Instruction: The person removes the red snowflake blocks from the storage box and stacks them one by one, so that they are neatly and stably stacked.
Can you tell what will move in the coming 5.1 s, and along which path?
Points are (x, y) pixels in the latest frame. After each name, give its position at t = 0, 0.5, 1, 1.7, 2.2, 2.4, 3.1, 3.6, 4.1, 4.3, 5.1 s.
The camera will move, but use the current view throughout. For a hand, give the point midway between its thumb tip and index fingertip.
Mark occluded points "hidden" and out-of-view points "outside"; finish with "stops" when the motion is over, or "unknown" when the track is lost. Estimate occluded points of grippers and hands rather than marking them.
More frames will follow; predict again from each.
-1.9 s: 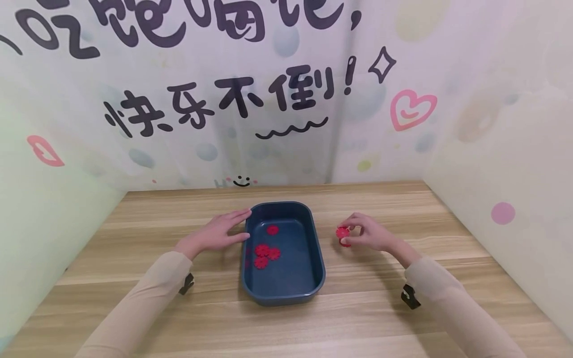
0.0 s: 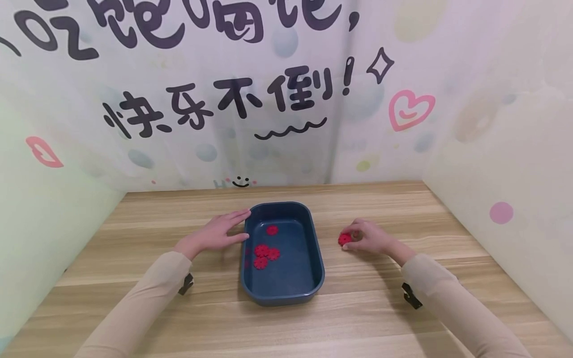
right hand: (340, 242) (341, 242) (341, 242) (341, 240) (328, 215) (313, 207) (266, 206) (269, 219) (270, 226) (270, 228) (271, 231)

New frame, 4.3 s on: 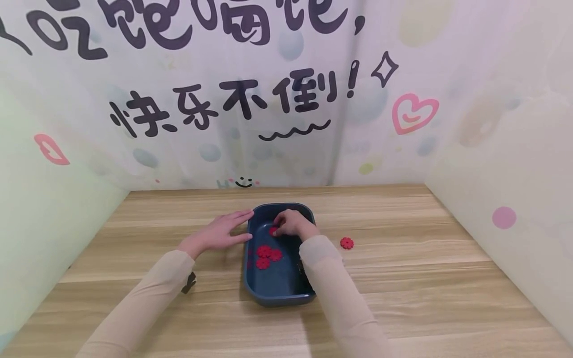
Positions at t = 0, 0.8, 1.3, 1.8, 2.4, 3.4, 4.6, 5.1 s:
red snowflake block: (273, 231) (274, 232) (275, 232) (275, 232) (275, 218) (306, 206) (336, 229) (345, 235)
right hand: (273, 228) (273, 232) (271, 232) (272, 233) (272, 219) (303, 208) (333, 229) (343, 236)

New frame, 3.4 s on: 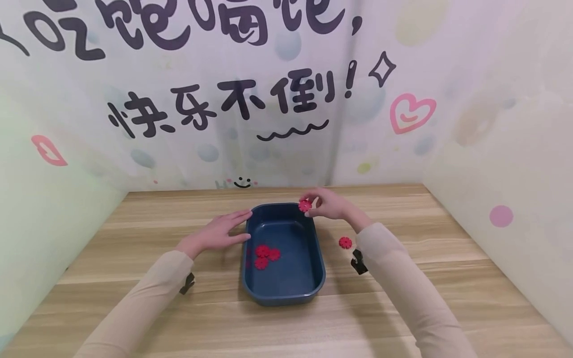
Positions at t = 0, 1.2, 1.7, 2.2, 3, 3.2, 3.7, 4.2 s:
red snowflake block: (304, 206) (335, 228) (343, 235) (345, 240) stops
right hand: (301, 208) (332, 229) (341, 235) (344, 240) stops

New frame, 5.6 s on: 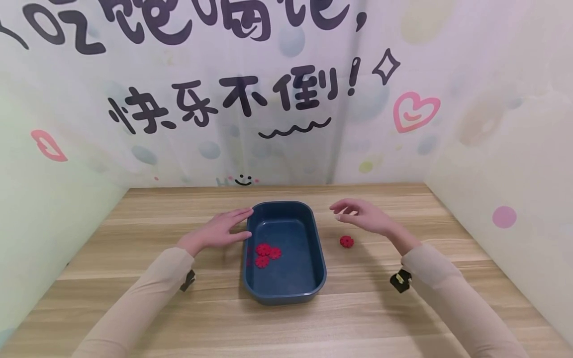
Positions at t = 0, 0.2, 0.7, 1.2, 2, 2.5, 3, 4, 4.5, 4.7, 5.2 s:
red snowflake block: (263, 250) (263, 250) (263, 250) (263, 250) (263, 250) (262, 250) (262, 249) (260, 248) (261, 248) (261, 247) (265, 229)
right hand: (332, 214) (315, 212) (282, 214) (270, 225) (263, 248) (262, 248) (261, 248) (258, 247) (259, 249) (259, 248) (264, 230)

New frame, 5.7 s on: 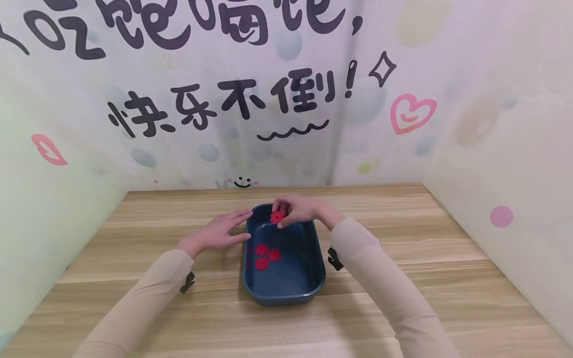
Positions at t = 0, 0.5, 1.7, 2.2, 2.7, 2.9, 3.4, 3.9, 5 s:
red snowflake block: (277, 217) (294, 218) (340, 230) (345, 237) (347, 239) (346, 240) stops
right hand: (276, 220) (293, 220) (339, 231) (344, 238) (345, 241) (345, 241) (345, 242) (345, 242) (341, 235)

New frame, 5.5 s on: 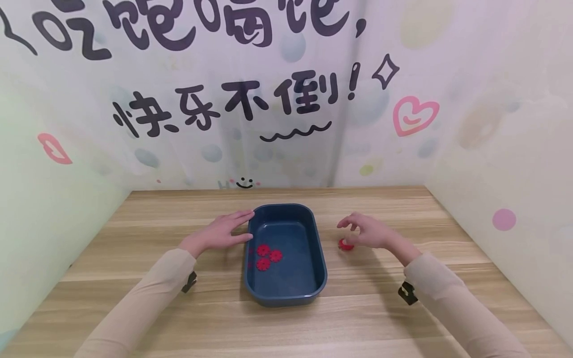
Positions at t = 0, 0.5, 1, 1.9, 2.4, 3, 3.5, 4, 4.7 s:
right hand: (340, 234) (343, 246) (343, 246) (345, 245) (345, 245) (344, 245) (336, 220) (294, 213) (266, 237)

